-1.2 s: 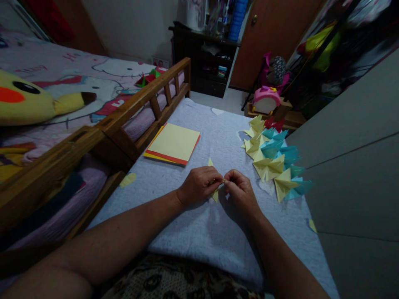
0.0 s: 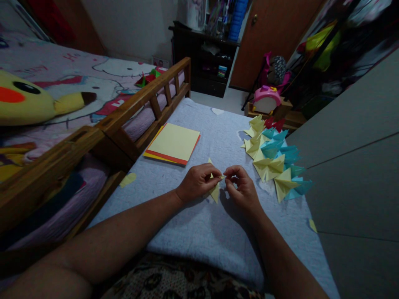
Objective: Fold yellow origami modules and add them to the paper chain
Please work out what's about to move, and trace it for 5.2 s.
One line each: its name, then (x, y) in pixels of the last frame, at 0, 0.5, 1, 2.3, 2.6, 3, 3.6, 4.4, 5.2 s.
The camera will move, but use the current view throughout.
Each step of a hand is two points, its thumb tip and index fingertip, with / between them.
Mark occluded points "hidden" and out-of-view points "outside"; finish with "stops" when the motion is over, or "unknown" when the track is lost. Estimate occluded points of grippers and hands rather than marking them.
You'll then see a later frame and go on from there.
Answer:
yellow origami module: (214, 184) (215, 184) (215, 183) (216, 182) (217, 181) (219, 187) (221, 185) (224, 177) (232, 176)
left hand: (221, 178)/(221, 180) (221, 178)/(221, 179) (221, 179)/(222, 181) (221, 180)/(220, 184) (219, 182)/(219, 182) (221, 182)/(219, 184) (221, 181)/(221, 178) (221, 175)/(223, 169) (220, 170)/(225, 171)
right hand: (225, 181)/(225, 176) (225, 178)/(221, 178) (226, 179)/(223, 182) (226, 180)/(224, 185) (227, 178)/(226, 182) (224, 179)/(223, 176) (234, 174)/(233, 180) (245, 175)/(240, 164) (237, 175)/(239, 180)

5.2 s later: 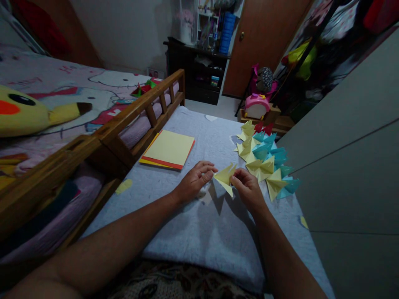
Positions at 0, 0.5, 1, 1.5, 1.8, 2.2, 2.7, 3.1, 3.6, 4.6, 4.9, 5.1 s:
yellow origami module: (225, 178) (218, 182) (216, 180) (217, 174) (217, 174) (216, 175) (226, 171) (290, 169) (305, 205) (293, 196) stops
left hand: (214, 172)/(219, 173) (218, 176)/(218, 182) (215, 172)/(214, 179) (210, 168)/(209, 161) (210, 171)/(209, 162) (212, 177)/(214, 173) (211, 176)/(215, 168) (211, 178)/(214, 174) (212, 179)/(214, 176) (212, 180)/(213, 179) (211, 179)/(213, 179) (207, 173)/(211, 175)
right hand: (230, 176)/(232, 181) (224, 179)/(225, 182) (222, 177)/(222, 181) (228, 174)/(224, 170) (223, 177)/(220, 173) (222, 179)/(216, 177) (234, 174)/(228, 173) (299, 176)/(294, 175) (314, 207)/(309, 207) (294, 200)/(291, 200) (309, 208)/(315, 205) (294, 206)/(294, 201)

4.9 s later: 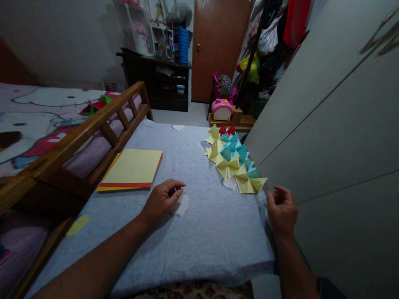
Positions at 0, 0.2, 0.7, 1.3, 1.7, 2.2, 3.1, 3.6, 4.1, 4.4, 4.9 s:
yellow paper sheet: (133, 166) (133, 166) (133, 166) (133, 166) (133, 164) (133, 165) (170, 177) (178, 184) stops
left hand: (182, 189)/(185, 188) (177, 185)/(181, 185) (152, 172)/(148, 163) (152, 173)/(146, 166) (159, 176)/(150, 163) (149, 170)/(148, 167) (177, 186)/(177, 191) (162, 173)/(161, 164) (168, 163)/(161, 144) (165, 161)/(159, 152) (159, 156)/(157, 153)
right hand: (267, 192)/(272, 188) (254, 194)/(255, 190) (195, 200)/(191, 199) (192, 195)/(190, 197) (193, 195)/(190, 198) (193, 196)/(190, 197) (194, 190)/(190, 174) (199, 192)/(192, 193) stops

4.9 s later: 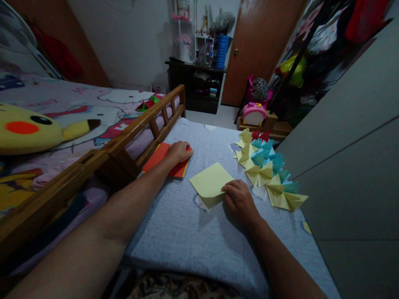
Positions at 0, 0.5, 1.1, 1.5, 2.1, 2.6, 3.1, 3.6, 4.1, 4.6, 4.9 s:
yellow paper sheet: (211, 181) (211, 182) (213, 185) (215, 193) stops
left hand: (191, 152)/(189, 149) (190, 150)/(194, 144) (202, 195)/(201, 198) (205, 204)/(204, 210) (199, 201)/(209, 190) (201, 199)/(200, 204) (201, 195)/(205, 188) (200, 194)/(207, 191) (198, 198)/(204, 197) (204, 199)/(205, 195) (207, 205)/(215, 198)
right hand: (227, 193)/(221, 192) (227, 193)/(220, 193) (231, 197)/(221, 196) (230, 206)/(227, 213) (229, 201)/(228, 202) (234, 204)/(231, 205) (230, 197)/(227, 192) (230, 195)/(227, 195) (227, 199)/(225, 201) stops

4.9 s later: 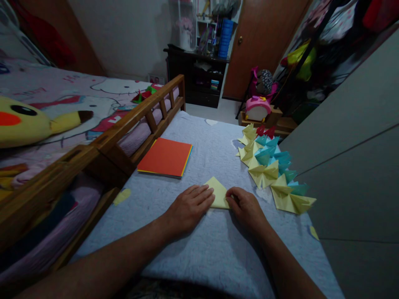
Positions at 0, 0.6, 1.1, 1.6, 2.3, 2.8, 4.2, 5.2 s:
yellow paper sheet: (216, 194) (217, 194) (217, 194) (215, 195) (217, 195) (221, 200) stops
left hand: (207, 207)/(216, 199) (205, 205)/(216, 196) (206, 204)/(216, 195) (203, 196)/(206, 192) (210, 194)/(209, 192) (215, 199)/(210, 201) (218, 199)/(208, 205) (218, 195)/(211, 200)
right hand: (229, 198)/(226, 200) (231, 198)/(227, 196) (231, 198)/(226, 196) (230, 199)/(226, 198) (232, 202)/(227, 190) (229, 195)/(231, 202) stops

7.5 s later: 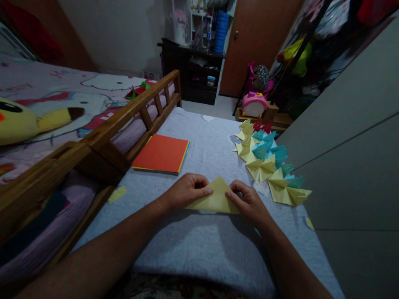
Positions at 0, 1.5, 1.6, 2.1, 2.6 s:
yellow paper sheet: (219, 196) (219, 196) (219, 196) (212, 191) (208, 191)
left hand: (215, 192)/(208, 197) (215, 191)/(209, 198) (214, 190)/(208, 198) (209, 183)/(205, 191) (206, 183)/(203, 188)
right hand: (226, 192)/(229, 198) (227, 190)/(229, 199) (227, 191)/(229, 199) (225, 192)/(221, 186) (212, 202)/(211, 199)

